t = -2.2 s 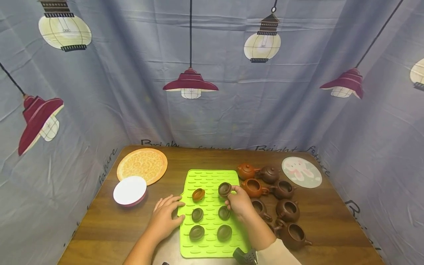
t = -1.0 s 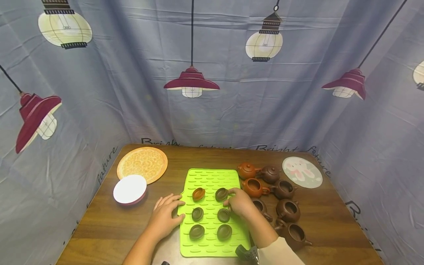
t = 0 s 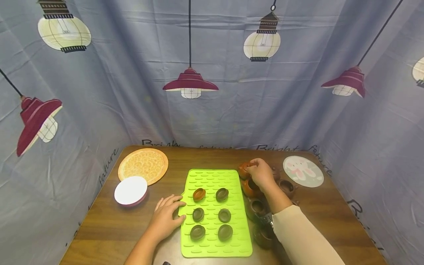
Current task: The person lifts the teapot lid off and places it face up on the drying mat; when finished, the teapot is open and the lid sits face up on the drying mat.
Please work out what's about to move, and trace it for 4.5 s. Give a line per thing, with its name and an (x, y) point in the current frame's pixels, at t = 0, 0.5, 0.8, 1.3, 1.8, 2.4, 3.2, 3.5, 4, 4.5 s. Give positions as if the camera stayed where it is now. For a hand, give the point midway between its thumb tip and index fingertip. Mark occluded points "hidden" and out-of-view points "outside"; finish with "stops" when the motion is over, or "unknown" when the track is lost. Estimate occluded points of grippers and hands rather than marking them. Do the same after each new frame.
small orange clay teapot lid: (246, 166) (245, 166) (246, 166) (246, 163) (241, 160) (226, 164) (202, 177) (199, 180) stops
right hand: (253, 165) (251, 166) (251, 165) (252, 163) (246, 162) (230, 164) (207, 177) (205, 181) (207, 181) (212, 177)

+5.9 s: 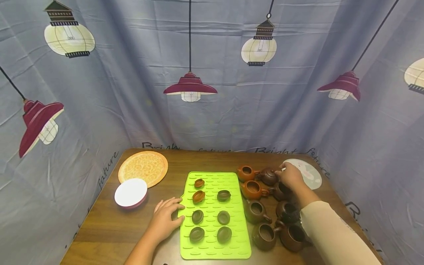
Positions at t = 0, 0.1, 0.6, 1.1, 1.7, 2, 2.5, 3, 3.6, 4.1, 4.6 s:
small dark brown teapot lid: (270, 174) (270, 174) (270, 174) (269, 173) (271, 169) (271, 167) (266, 164) (249, 165) (224, 171) (221, 179) (220, 181)
right hand: (283, 171) (283, 172) (279, 173) (276, 172) (280, 167) (277, 166) (270, 165) (252, 166) (229, 173) (227, 182) (230, 184)

